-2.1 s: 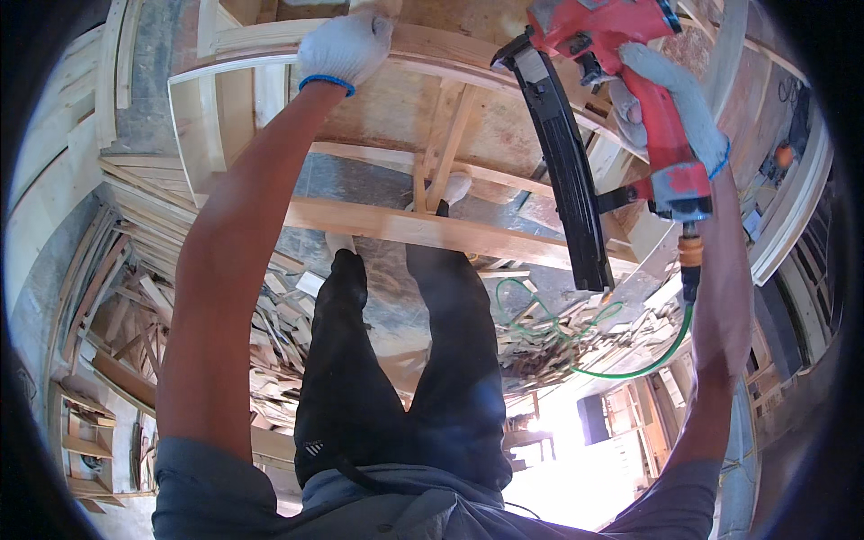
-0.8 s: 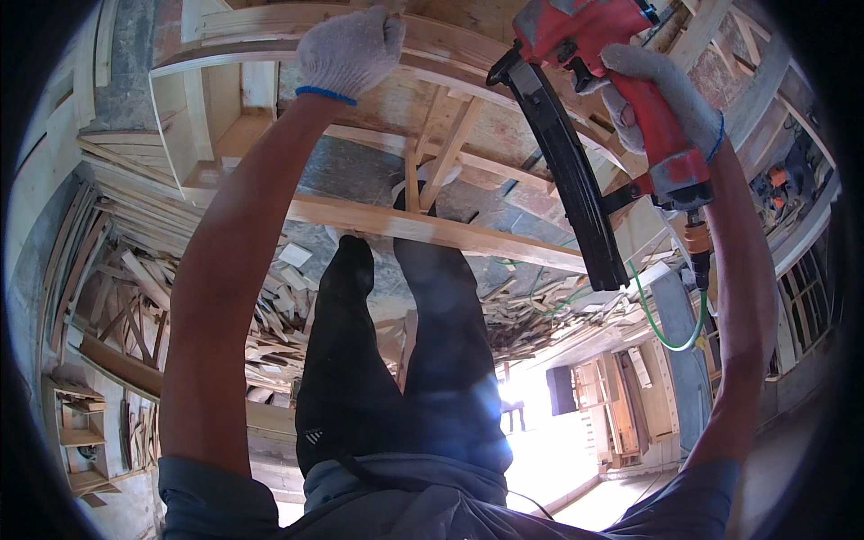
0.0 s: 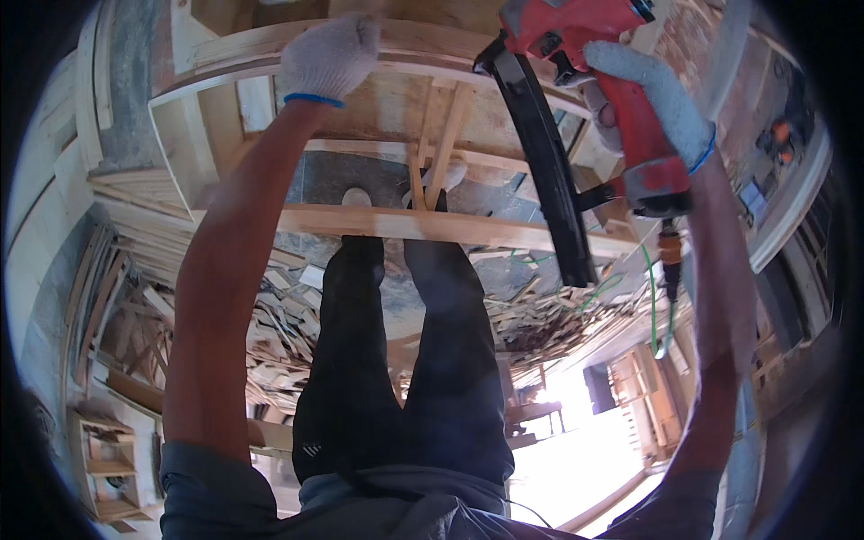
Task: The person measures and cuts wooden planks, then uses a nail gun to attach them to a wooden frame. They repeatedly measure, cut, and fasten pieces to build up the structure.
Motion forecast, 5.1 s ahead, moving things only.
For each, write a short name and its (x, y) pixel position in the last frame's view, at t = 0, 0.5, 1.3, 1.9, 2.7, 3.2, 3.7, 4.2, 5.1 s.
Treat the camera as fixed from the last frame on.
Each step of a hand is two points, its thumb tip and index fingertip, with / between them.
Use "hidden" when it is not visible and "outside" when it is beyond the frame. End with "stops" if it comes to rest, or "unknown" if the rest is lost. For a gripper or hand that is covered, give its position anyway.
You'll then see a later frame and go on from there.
red pneumatic nail gun: (594, 105) (509, 372) (480, 268) (464, 281) stops
yellow tape measure: hidden (474, 235) (474, 235) (474, 235) (474, 235) (474, 235) (474, 235) (474, 235) (436, 322)
left hand: (370, 23)/(360, 27) (323, 4)/outside (429, 125)/(436, 102) (382, 74)/(398, 50) (404, 177)/(395, 161) (449, 293)/(441, 275) (424, 288)/(415, 276) (404, 318)/(393, 307) (456, 332)/(452, 324)
right hand: (594, 60)/(581, 77) (476, 375)/(474, 368) (454, 269)/(459, 274) (426, 321)/(420, 318) (400, 411)/(399, 406) (372, 409)/(370, 403) (318, 368)/(311, 359) (438, 257)/(452, 258) (454, 347)/(462, 329)

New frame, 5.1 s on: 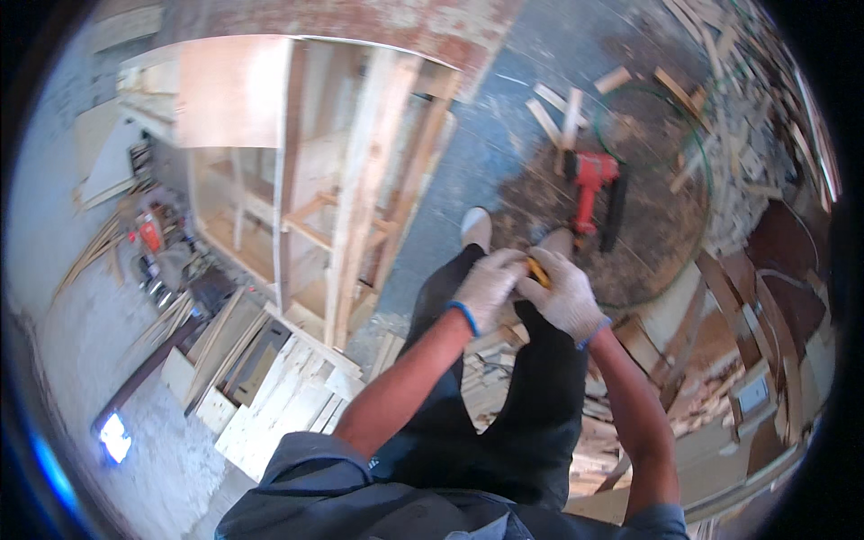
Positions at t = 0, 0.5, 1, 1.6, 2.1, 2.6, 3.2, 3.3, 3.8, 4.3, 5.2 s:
yellow tape measure: (537, 273) (509, 221) (575, 162) (545, 136) (544, 125) (545, 125) (510, 264) (521, 277) (665, 432) hidden hidden
left hand: (523, 262)/(530, 256) (465, 201)/(469, 205) (323, 76)/(327, 74) (333, 53)/(342, 52) (329, 50)/(337, 49) (328, 54)/(336, 53) (474, 224)/(482, 233) (497, 248)/(502, 256) (514, 301)/(510, 306) (484, 287)/(478, 294) (462, 355)/(452, 349)
right hand: (523, 281)/(531, 250) (496, 231)/(493, 192) (569, 171)/(567, 146) (525, 135)/(530, 118) (528, 122)/(531, 108) (526, 125)/(529, 110) (491, 261)/(501, 252) (508, 278)/(518, 266) (670, 438)/(688, 429) (706, 502)/(700, 504) unknown

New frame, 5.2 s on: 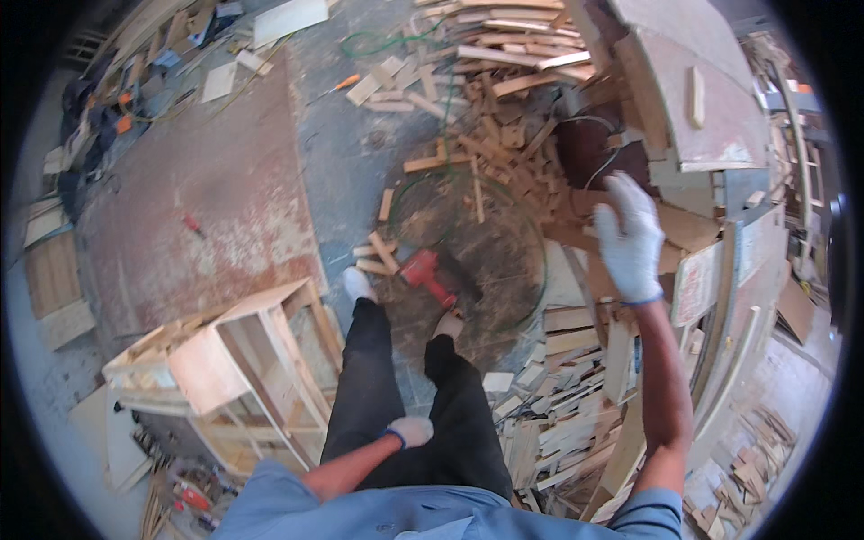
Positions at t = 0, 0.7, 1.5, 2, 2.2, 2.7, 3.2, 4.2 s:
long pale wooden plank: hidden (545, 24) (545, 24) (517, 15) (522, 19) (501, 13) outside (380, 21)
left hand: (429, 430)/(425, 431) (355, 348)/(364, 353) (426, 70)/(429, 74) (490, 49)/(483, 55) (494, 55)/(490, 62) (446, 57)/(449, 73) (402, 49)/(390, 61) (313, 29)/(301, 41)
right hand: (608, 210)/(616, 182) (631, 46)/(648, 50) outside outside unknown

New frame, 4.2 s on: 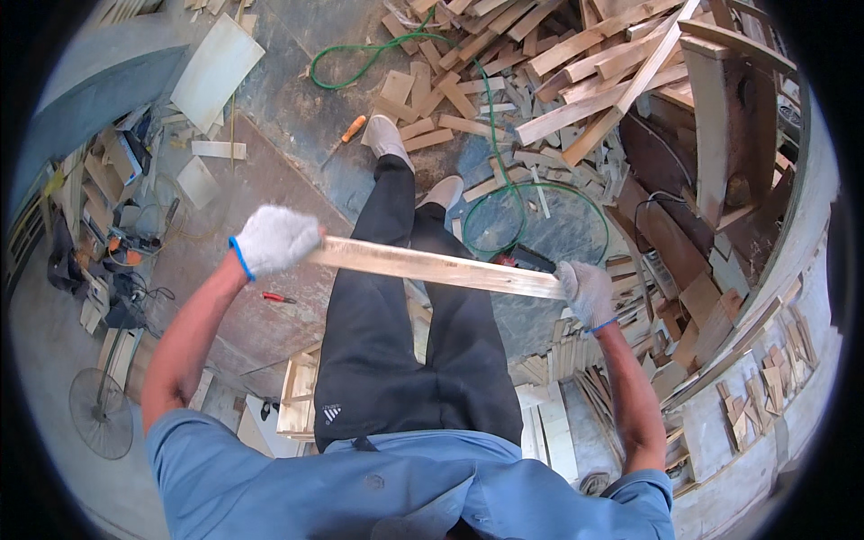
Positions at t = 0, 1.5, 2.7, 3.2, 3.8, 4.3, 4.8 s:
long pale wooden plank: (439, 269) (371, 162) (391, 156) (395, 172) (405, 167) (411, 158) (405, 159)
short wooden offcut: (458, 97) (458, 131) (462, 153) (427, 212) (426, 200) (468, 122) (468, 122)
left hand: (316, 223)/(307, 228) (385, 185)/(384, 186) (402, 188)/(403, 190) (406, 183)/(410, 185) (398, 189)/(399, 191) stops
right hand: (562, 266)/(565, 278) (474, 120)/(467, 125) (468, 145)/(440, 151) (429, 203)/(430, 204) (431, 197)/(427, 197) (560, 171)/(562, 172) (598, 144)/(587, 147)

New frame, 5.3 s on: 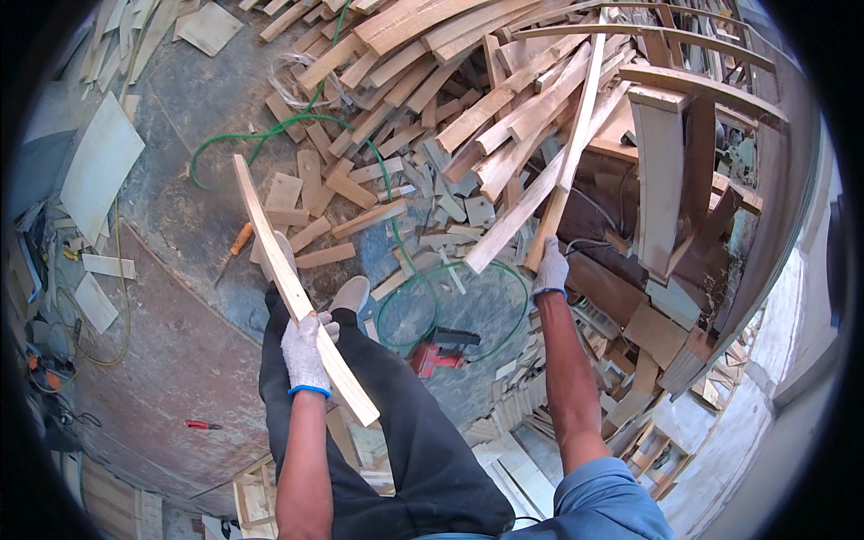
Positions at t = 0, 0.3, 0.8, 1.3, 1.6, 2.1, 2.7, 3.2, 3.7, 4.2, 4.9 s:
long pale wooden plank: (294, 294) (295, 290) (293, 285) (290, 290) (289, 294) (291, 294) (290, 301) (290, 296) (342, 378) (488, 466) (493, 480)
medium tan wooden plank: hidden hidden hidden hidden hidden (503, 170) (479, 134) (405, 335) (531, 462) (555, 478) outside
brown wooden slat: (547, 227) (521, 236) (522, 237) (523, 237) (516, 237) (516, 237) hidden hidden hidden hidden hidden
thick light wooden batten: (475, 119) (475, 119) (503, 113) (514, 127) (514, 127) (514, 127) (514, 127) hidden hidden hidden hidden
left hand: (309, 312)/(314, 311) (310, 307)/(314, 307) (307, 306)/(312, 303) (304, 304)/(308, 305) (302, 309)/(306, 308) (303, 311)/(308, 311) (299, 310)/(306, 311) (298, 317)/(308, 307) (347, 373)/(354, 321) (512, 486)/(516, 425) (529, 524)/(513, 402)
right hand: (549, 235)/(537, 247) (540, 216)/(539, 213) (476, 120)/(472, 128) (536, 216)/(527, 214) (527, 218)/(537, 212) (503, 195)/(518, 193) (434, 187)/(443, 197) (480, 405)/(407, 416) (555, 509)/(472, 510) outside/(523, 502) outside

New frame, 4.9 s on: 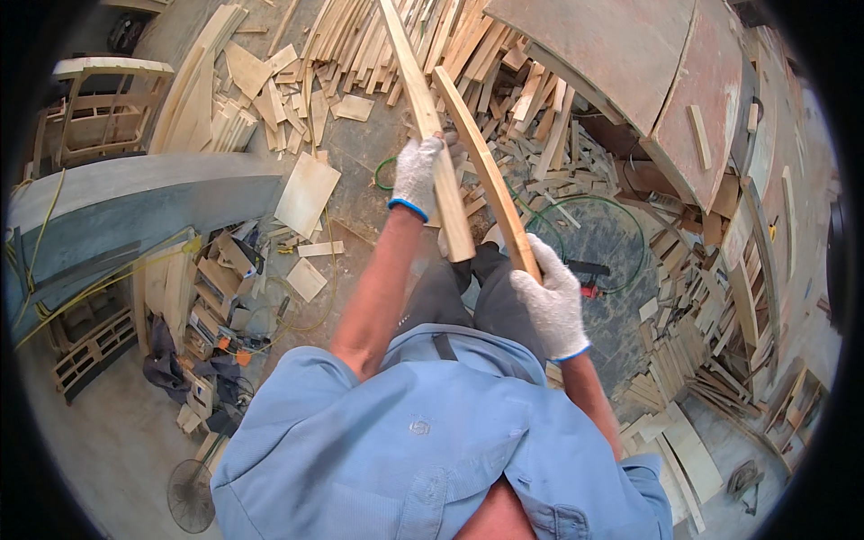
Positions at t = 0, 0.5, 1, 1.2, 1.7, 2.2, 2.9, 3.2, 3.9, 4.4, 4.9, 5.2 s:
long pale wooden plank: (429, 128) (473, 177) (473, 205) (469, 194) (530, 126) (571, 129) (629, 114) (676, 123) (748, 182) (744, 168) (744, 156) (739, 157)
medium tan wooden plank: (489, 169) (493, 269) (498, 232) (486, 233) (558, 164) (591, 162) (638, 142) (683, 158) (749, 173) (746, 167) (746, 158) (742, 159)
left hand: (437, 134)/(445, 131) (443, 238)/(451, 228) (455, 278)/(460, 255) (446, 271)/(450, 256) (515, 203)/(522, 180) (576, 158)/(575, 150) (633, 165)/(629, 167) (681, 174)/(681, 179) (751, 213)/(760, 204) (751, 200)/(756, 192) (745, 193)/(749, 185) (744, 184)/(749, 177)
right hand: (516, 277)/(526, 240) (556, 246)/(538, 237) (515, 130)/(513, 159) (572, 135)/(550, 138) (500, 266)/(483, 248) (587, 218)/(574, 208) (629, 249)/(657, 225) (681, 243)/(697, 238) (783, 238)/(778, 230) (766, 213)/(758, 207) (766, 213)/(760, 208) (765, 221)/(759, 213)

